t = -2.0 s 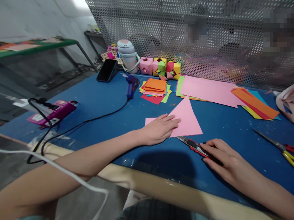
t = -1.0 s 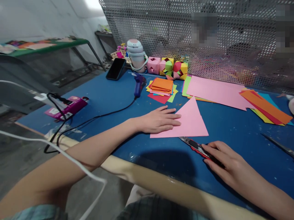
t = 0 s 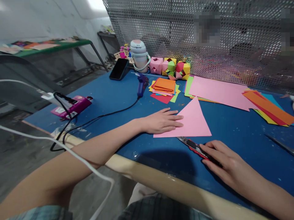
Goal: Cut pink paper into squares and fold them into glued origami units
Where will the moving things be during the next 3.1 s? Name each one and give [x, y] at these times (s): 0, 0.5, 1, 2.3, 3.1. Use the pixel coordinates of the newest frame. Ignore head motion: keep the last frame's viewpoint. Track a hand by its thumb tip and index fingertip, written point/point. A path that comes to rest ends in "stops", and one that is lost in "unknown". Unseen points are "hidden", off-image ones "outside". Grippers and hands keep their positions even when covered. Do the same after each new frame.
red and black utility knife: [197, 149] [193, 149] [188, 149] [177, 147] [174, 147]
right hand: [206, 159]/[196, 149] [203, 159]/[193, 150] [198, 158]/[189, 149] [187, 157]/[179, 149] [184, 157]/[176, 150]

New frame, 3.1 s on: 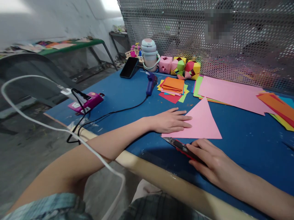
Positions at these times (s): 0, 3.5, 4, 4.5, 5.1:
pink paper sheet: [199, 123] [191, 126] [192, 125] [193, 125] [198, 126]
red and black utility knife: [183, 149] [252, 131] stops
pink paper strip: hidden [174, 123] [174, 123] [174, 123] [237, 104]
right hand: [193, 160]/[184, 151] [203, 130]/[202, 122] [204, 129]/[203, 121] [209, 122]/[205, 123] [251, 103]/[245, 104]

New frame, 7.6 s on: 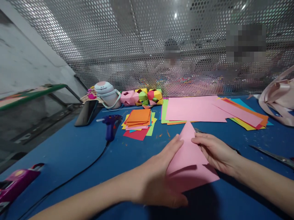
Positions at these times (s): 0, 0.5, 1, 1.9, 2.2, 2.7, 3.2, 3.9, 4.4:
pink paper sheet: [189, 160] [179, 150] [177, 140] [186, 149] [186, 153] [183, 156] [182, 148] [185, 161] [185, 167]
red and black utility knife: [217, 143] [215, 142] [225, 125] [230, 129] stops
left hand: [181, 199]/[180, 140] [166, 138]/[170, 135] [161, 133]/[164, 127] [166, 137]/[166, 129] [164, 130]/[162, 134] [157, 123]/[160, 122] [157, 120]/[156, 120] [157, 155]/[159, 154] [154, 179]/[161, 183]
right hand: [189, 143]/[191, 139] [212, 147]/[204, 137] [222, 125]/[220, 123] [196, 129]/[194, 125] [198, 126]/[198, 127] [198, 127]/[202, 132] [203, 123]/[201, 121] [218, 159]/[210, 156] [223, 170]/[214, 167]

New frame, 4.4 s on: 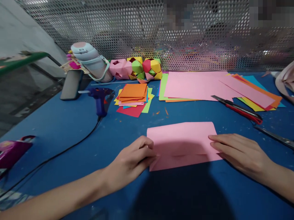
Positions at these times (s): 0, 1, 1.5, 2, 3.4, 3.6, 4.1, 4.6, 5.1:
pink paper sheet: [183, 145] [186, 146] [188, 151] [187, 152] [180, 141] stops
left hand: [150, 154]/[157, 158] [150, 151]/[157, 138] [152, 154]/[153, 159] [152, 153]/[157, 150] [177, 183]/[175, 158] [173, 185]/[171, 165] [150, 148]/[152, 148] [151, 151]/[154, 153] [152, 152]/[154, 151]
right hand: [221, 149]/[213, 147] [229, 152]/[218, 147] [231, 165]/[220, 167] unknown

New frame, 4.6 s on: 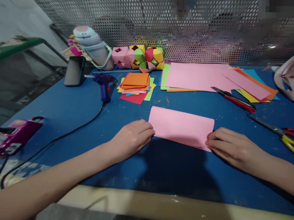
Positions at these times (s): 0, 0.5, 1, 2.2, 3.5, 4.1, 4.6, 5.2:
left hand: [153, 133]/[155, 135] [153, 133]/[155, 134] [151, 131]/[153, 134] [146, 132]/[150, 130] [152, 130]/[151, 132] [159, 136]/[161, 139] [172, 139]/[167, 135] [175, 132]/[169, 130]
right hand: [213, 148]/[206, 147] [217, 149]/[207, 149] [214, 152]/[207, 150] [217, 154]/[207, 150] [213, 151]/[207, 151] [211, 150]/[207, 149] [199, 147]/[200, 143] [198, 136]/[199, 130]

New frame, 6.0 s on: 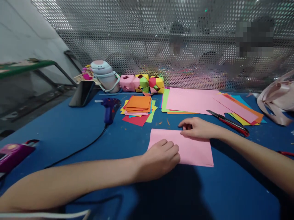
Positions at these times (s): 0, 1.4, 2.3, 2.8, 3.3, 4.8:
pink paper sheet: [184, 147] [179, 133] [176, 134] [176, 134] [173, 133] [176, 134]
left hand: [174, 159]/[173, 160] [171, 144]/[174, 130] [167, 145]/[168, 137] [167, 144]/[167, 137] [171, 152]/[173, 150] [179, 177]/[178, 157]
right hand: [182, 132]/[179, 129] [190, 127]/[185, 123] [191, 130]/[185, 126] [191, 131]/[186, 127] [191, 131]/[186, 126] [191, 131]/[187, 125]

